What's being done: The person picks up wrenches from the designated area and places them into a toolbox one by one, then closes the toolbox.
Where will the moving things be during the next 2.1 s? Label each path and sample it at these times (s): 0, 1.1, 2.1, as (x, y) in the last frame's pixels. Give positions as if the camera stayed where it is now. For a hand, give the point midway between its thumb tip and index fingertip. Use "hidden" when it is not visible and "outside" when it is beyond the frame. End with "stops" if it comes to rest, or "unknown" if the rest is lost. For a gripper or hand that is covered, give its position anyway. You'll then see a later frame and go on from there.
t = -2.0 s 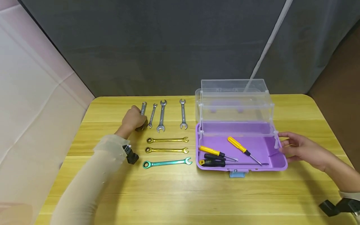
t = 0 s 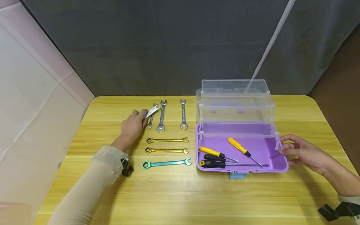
silver adjustable wrench: (148, 114) (146, 107) (163, 90)
left hand: (141, 115) (139, 109) (155, 93)

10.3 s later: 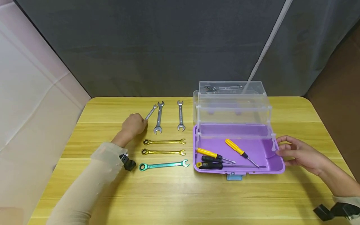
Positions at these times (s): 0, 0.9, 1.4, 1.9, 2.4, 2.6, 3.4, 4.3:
small silver open-end wrench: (149, 115) (145, 114) (144, 112) (145, 111) (144, 109) (146, 107) (156, 97) hidden
left hand: (137, 124) (134, 119) (134, 112) (134, 112) (133, 110) (133, 108) (142, 99) unknown

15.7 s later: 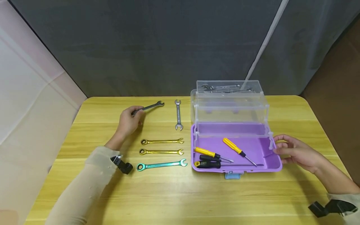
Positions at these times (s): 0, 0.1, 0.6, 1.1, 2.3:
large silver open-end wrench: (147, 108) (147, 107) (145, 101) (147, 94) (167, 87)
left hand: (136, 109) (135, 109) (133, 102) (133, 95) (152, 87)

